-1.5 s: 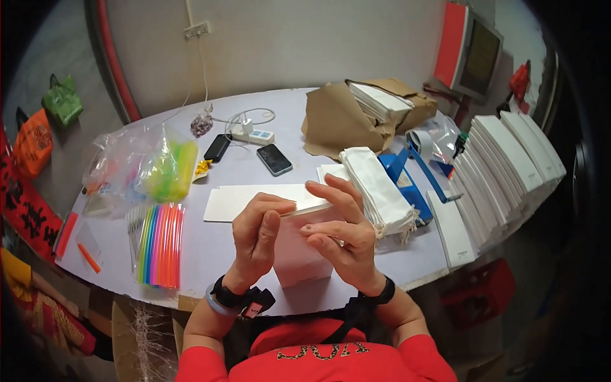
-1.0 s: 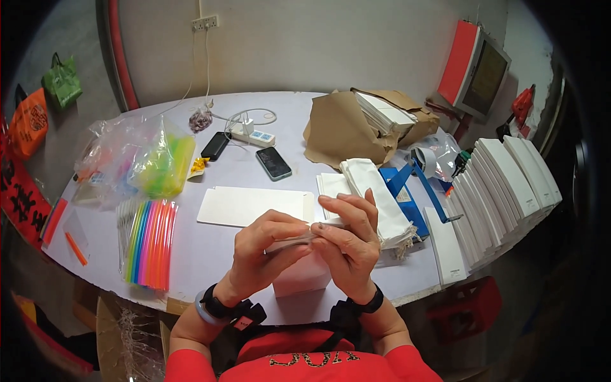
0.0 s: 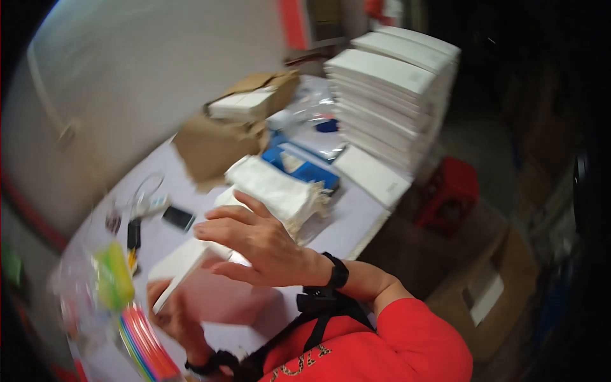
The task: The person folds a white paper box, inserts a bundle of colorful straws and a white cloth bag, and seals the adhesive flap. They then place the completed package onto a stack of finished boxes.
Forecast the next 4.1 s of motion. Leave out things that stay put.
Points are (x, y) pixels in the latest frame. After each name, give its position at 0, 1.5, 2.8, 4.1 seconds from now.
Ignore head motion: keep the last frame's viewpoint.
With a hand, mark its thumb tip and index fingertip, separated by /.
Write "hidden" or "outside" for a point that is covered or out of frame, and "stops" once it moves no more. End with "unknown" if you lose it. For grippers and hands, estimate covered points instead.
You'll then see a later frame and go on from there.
white paper box: (212, 288) (359, 155) (352, 167) (352, 167)
white paper box: (174, 265) (174, 265) (191, 250) (278, 335)
left hand: (176, 295)/(170, 284) (371, 192)/(362, 186) (185, 269)/(162, 243) (274, 337)/(262, 331)
right hand: (228, 268)/(212, 239) (387, 202)/(389, 185) (199, 226)/(197, 225) (309, 289)/(314, 278)

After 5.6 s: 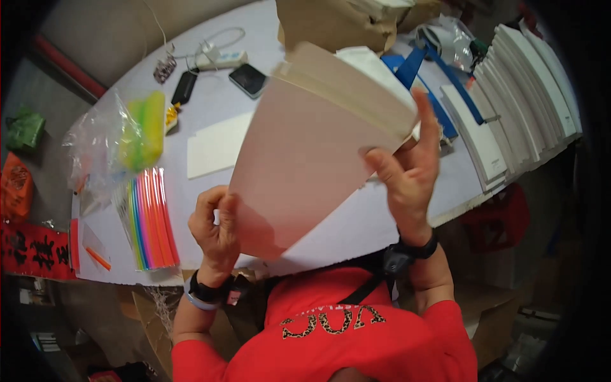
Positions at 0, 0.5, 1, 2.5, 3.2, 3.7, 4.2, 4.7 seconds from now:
white paper box: (310, 153) (276, 166) (246, 180) (239, 169) (255, 189) (262, 186) (257, 182) (245, 179)
left hand: (232, 193)/(225, 188) (234, 171)/(195, 143) (195, 170)/(177, 166) (192, 159)/(187, 147) (184, 218)/(181, 200) (173, 183)/(172, 176) (168, 168)/(168, 166) (170, 162)/(169, 158)
right hand: (363, 160)/(405, 89) (353, 117)/(357, 71) (325, 113)/(323, 88) (287, 128)/(285, 115) (278, 172)/(272, 151) (481, 82)/(485, 91) (484, 90)/(486, 98) (471, 140)/(468, 148)

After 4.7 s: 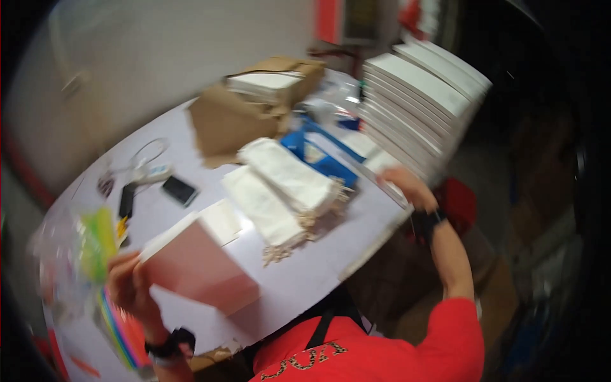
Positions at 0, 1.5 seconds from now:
white paper box: (198, 267) (189, 281)
strip of clear tape: (355, 167) (166, 257)
left hand: (141, 261)/(140, 259) (176, 270)/(157, 263)
right hand: (376, 177)/(377, 185) (175, 250)/(177, 234)

